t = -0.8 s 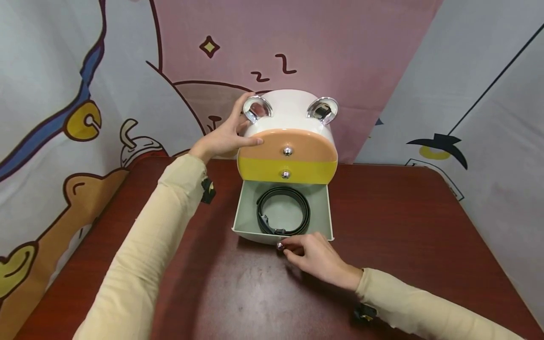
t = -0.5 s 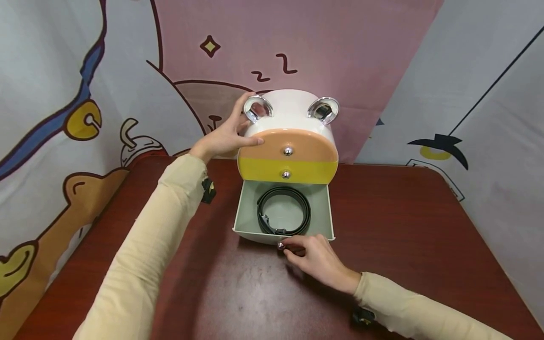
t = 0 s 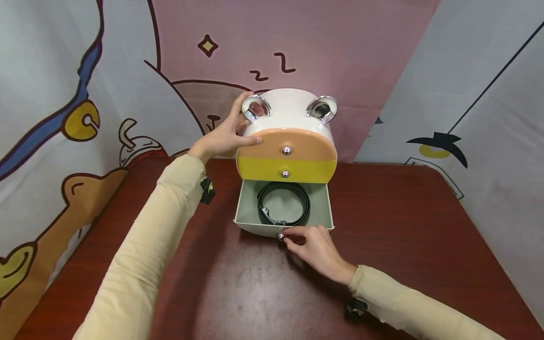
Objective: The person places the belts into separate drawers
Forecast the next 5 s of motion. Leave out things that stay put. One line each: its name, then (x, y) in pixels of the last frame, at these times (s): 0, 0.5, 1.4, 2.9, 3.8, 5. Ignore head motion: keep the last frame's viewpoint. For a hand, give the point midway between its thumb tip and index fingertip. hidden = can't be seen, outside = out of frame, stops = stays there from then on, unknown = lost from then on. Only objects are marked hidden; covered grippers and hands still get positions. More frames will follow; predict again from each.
pale green drawer with silver knob: (284, 212) (283, 211) (283, 200) (279, 189) stops
right hand: (289, 238) (287, 238) (290, 215) (290, 196) (289, 196) (296, 199)

